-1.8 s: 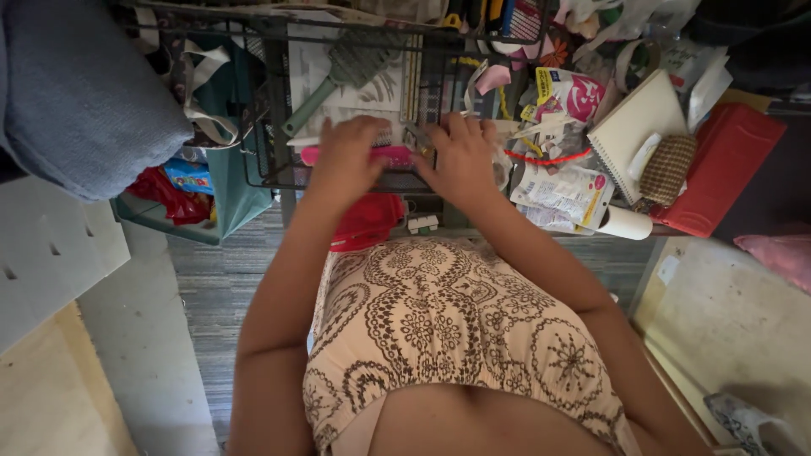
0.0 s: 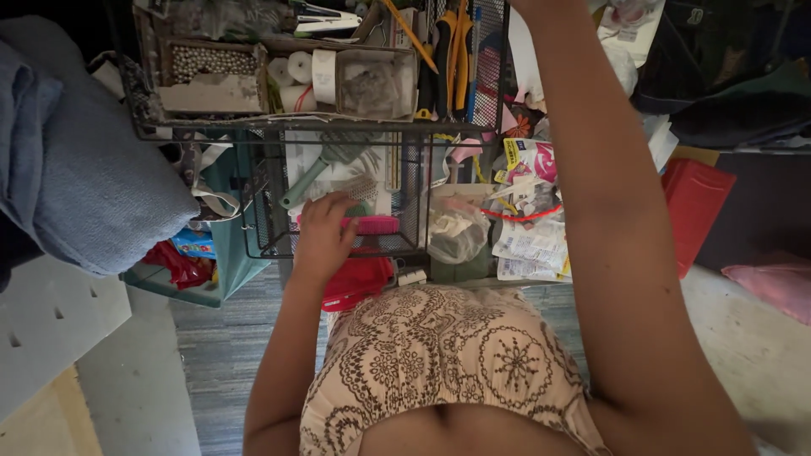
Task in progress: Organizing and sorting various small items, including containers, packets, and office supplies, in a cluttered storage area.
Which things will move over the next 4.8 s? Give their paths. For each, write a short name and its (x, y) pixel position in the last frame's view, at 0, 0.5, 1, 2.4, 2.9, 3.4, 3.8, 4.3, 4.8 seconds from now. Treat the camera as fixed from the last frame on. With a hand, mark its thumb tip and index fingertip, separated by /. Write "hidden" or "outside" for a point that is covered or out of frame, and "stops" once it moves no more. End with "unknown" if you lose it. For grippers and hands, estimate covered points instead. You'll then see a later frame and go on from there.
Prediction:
round black container with orange flower: (518, 127) (518, 127) (518, 127) (467, 142) (467, 140) (466, 206) (466, 261) (397, 265) (394, 282)
clear plastic bag of white scraps: (457, 232) (457, 232) (457, 232) (457, 232) (457, 232) (457, 232) (439, 232) (460, 175) (429, 213)
green wallet: (461, 267) (461, 267) (461, 267) (461, 267) (461, 267) (461, 267) (461, 267) (461, 267) (426, 266)
left hand: (355, 221)/(355, 203) (354, 221)/(353, 204) (353, 219)/(349, 207) (397, 243)/(400, 225) (327, 233)/(325, 219) (381, 262)/(384, 245) (425, 236)/(439, 224) (440, 200)/(443, 154) (346, 270)/(350, 254)

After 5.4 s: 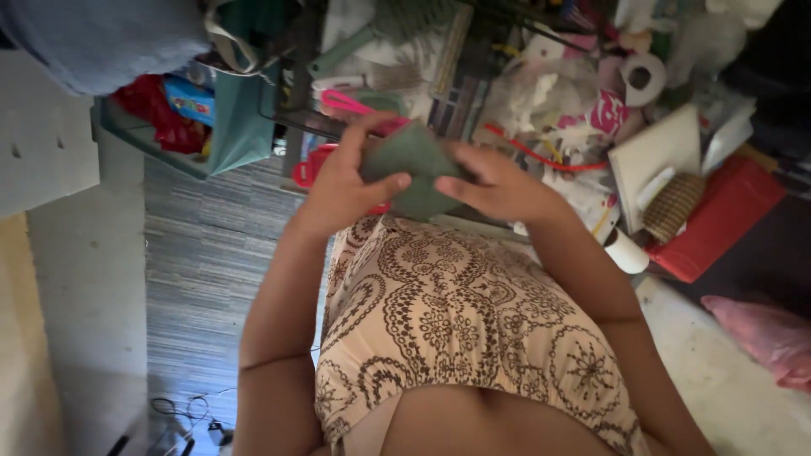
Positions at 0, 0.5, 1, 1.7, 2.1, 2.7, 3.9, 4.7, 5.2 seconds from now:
green vented hairbrush: (380, 28) (466, 28) (464, 60) (469, 37) (474, 56) (468, 48) (472, 58) stops
pink comb: (355, 108) (355, 108) (355, 108) (355, 108) (437, 139) (425, 18) (452, 48) stops
white hairbrush: (367, 76) (367, 76) (367, 76) (367, 76) (435, 121) (398, 16) (436, 44) stops
round black container with orange flower: (458, 179) (458, 179) (458, 179) (458, 179) (458, 179) (458, 179) (503, 111) (437, 103) (398, 98)
green wallet: (412, 171) (291, 118) (363, 43) (344, 27) (344, 27) (344, 27) (344, 27) (344, 27) (314, 6)
left hand: (395, 179)/(383, 116) (274, 126)/(240, 78) (367, 59)/outside (411, 135)/(427, 75) (413, 141)/(422, 108) (416, 51)/(387, 21) (335, 168)/(329, 137) (404, 63)/(403, 29) (339, 58)/(335, 21)
right hand: (444, 181)/(436, 154) (410, 97)/(405, 58) (432, 98)/(423, 88) (467, 98)/(479, 61) (465, 74)/(485, 53) (467, 82)/(471, 80) (507, 113)/(513, 79) (495, 162)/(499, 140) (602, 259)/(600, 260)

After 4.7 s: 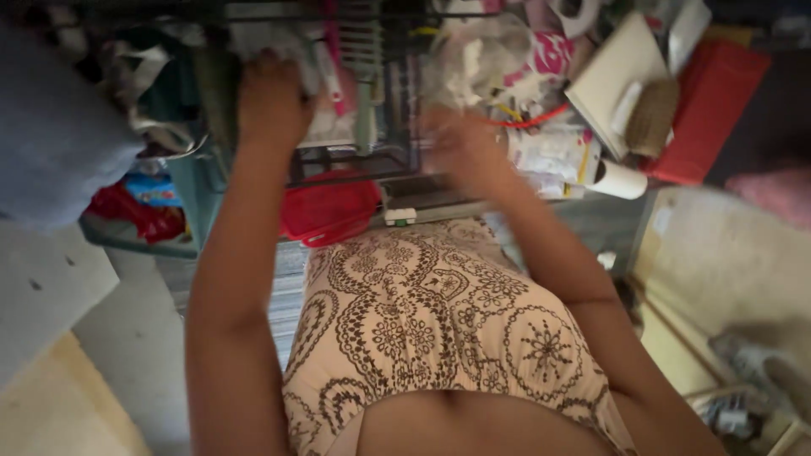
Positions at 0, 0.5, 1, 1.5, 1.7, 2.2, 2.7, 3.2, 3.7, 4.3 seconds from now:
round black container with orange flower: (314, 138) (269, 150) stops
green wallet: (218, 89) (193, 93) (186, 119) (242, 140) (259, 109) (239, 131) (199, 137) stops
cream spiral notebook: (617, 79) (617, 79) (617, 79) (615, 56) (646, 36) (746, 44) (585, 104) (568, 108) (586, 104) (535, 125)
brown woven pouch: (651, 117) (651, 117) (651, 117) (651, 117) (674, 103) (651, 100) (630, 97) (612, 95) stops
left hand: (311, 95)/(293, 65) (256, 116)/(235, 86) (246, 125)/(231, 113) (347, 122)/(336, 94) (283, 116)/(271, 86) (246, 131)/(239, 109) (480, 160)/(486, 118) (500, 118)/(496, 99) (464, 113)/(466, 120) (457, 103)/(460, 118)
right hand: (433, 148)/(427, 126) (594, 179)/(594, 180) (560, 177)/(570, 181) (574, 106)/(598, 63) (610, 83)/(630, 52) (788, 64)/(799, 46) (645, 87)/(619, 70) (579, 115)/(591, 86) (599, 108)/(633, 81) (574, 110)/(567, 93)

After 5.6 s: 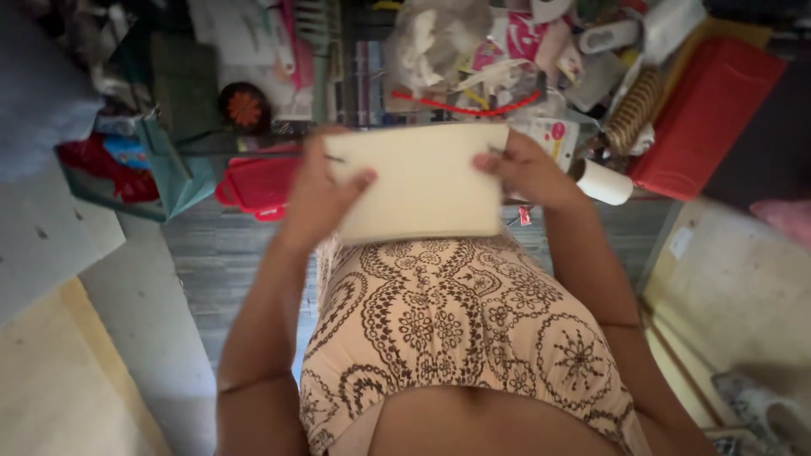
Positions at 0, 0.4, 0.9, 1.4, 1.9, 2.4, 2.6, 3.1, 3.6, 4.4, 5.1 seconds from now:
clear plastic bag of white scraps: (437, 44) (437, 44) (436, 58) (652, 17) hidden hidden hidden hidden hidden hidden hidden
cream spiral notebook: (418, 181) (447, 178) (441, 183) (478, 166) stops
pink and white DHC packets: (520, 38) (520, 38) (520, 38) (520, 38) (520, 38) (555, 35) (563, 15) (616, 14) (640, 23) (292, 38) (433, 99)
clear packet with pink dot: (545, 139) (545, 139) (545, 139) (545, 139) (545, 139) (545, 139) (545, 139) (545, 139) (545, 139) (545, 139) (604, 110)
translucent plastic bag: hidden hidden hidden hidden (465, 31) (468, 14) stops
left hand: (370, 170)/(348, 134) (393, 202)/(381, 181) (402, 207)/(375, 169) (428, 186)/(428, 155) (436, 88)/(442, 51) (504, 61)/(519, 23) (492, 60)/(500, 11) (554, 46)/outside (547, 141)/(536, 52) (298, 93)/(289, 57) (427, 138)/(421, 109)
right hand: (478, 158)/(468, 141) (494, 162)/(495, 155) (434, 104)/(425, 43) (643, 29)/(668, 5) (515, 94)/(512, 66) (549, 67)/(567, 38) (581, 60)/(585, 28) (597, 74)/(631, 34) (680, 54)/(651, 45) (583, 154)/(585, 159) (613, 137)/(599, 134)

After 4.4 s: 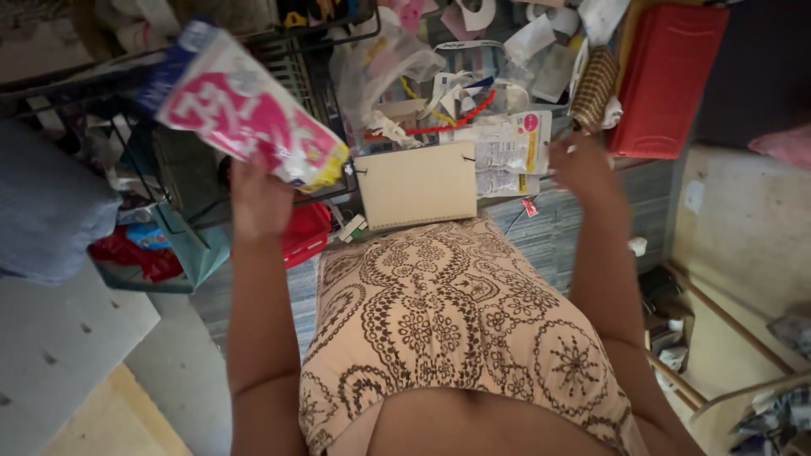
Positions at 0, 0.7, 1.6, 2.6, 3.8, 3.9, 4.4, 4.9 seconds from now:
pink and white DHC packets: (247, 111) (379, 136) (363, 149) (392, 138) (398, 120) (396, 120) (387, 94) (281, 228)
clear packet with pink dot: (509, 142) (530, 117) (563, 74) stops
white and yellow supplement packet: hidden hidden (486, 117) (576, 74) (379, 152) (383, 154) (363, 172) (218, 179)
white and yellow supplement packet: (507, 184) (507, 184) (507, 184) (507, 184) (491, 163) (502, 158) (396, 189) (257, 154)
left hand: (266, 153)/(253, 123) (392, 167)/(382, 141) (352, 162)/(366, 142) (399, 159)/(394, 137) (362, 147)/(384, 141) (367, 145)/(390, 142) (355, 163)/(405, 153) (253, 154)/(276, 141)
right hand: (548, 148)/(553, 153) (566, 130)/(554, 129) (510, 122)/(525, 122) (611, 53)/(613, 46) (519, 166)/(528, 157) (543, 161)/(550, 154) (390, 133)/(395, 114) (312, 154)/(312, 120)

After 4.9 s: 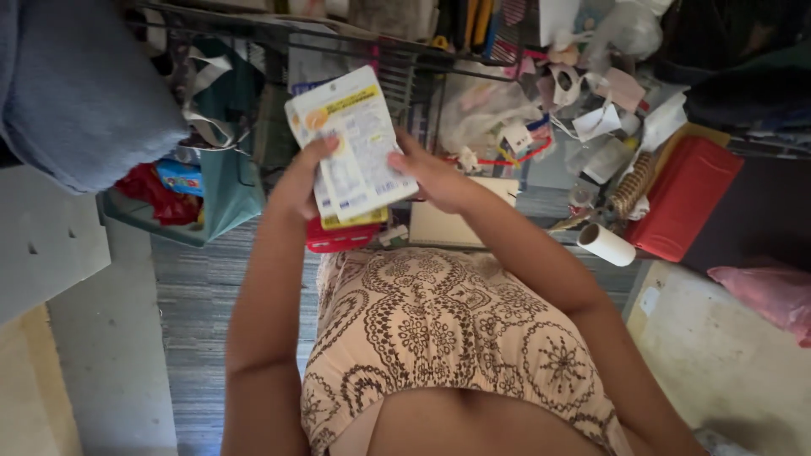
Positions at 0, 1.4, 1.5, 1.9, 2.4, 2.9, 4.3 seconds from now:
round black container with orange flower: hidden (372, 183) (368, 186) (359, 177) (356, 171) (356, 171) hidden
pink and white DHC packets: (348, 213) (377, 130) stops
white and yellow supplement packet: (310, 152) (358, 98) (355, 99) (350, 92) (376, 97) stops
white and yellow supplement packet: (357, 142) (359, 76) (357, 80) (354, 72) (385, 71) stops
translucent plastic bag: (482, 111) (482, 111) (482, 111) (482, 111) (482, 111) (481, 119) (410, 138)
left hand: (334, 142)/(348, 138) (369, 172)/(367, 99) (362, 171)/(371, 107) (353, 162)/(366, 97) (417, 189)/(430, 156) (445, 147)/(441, 137) (315, 169)/(327, 126)
right hand: (391, 157)/(389, 130) (389, 180)/(400, 163) (379, 177)/(388, 166) (375, 193)/(364, 187) (526, 194)/(522, 184) (546, 214)/(545, 205) (461, 151)/(457, 134)

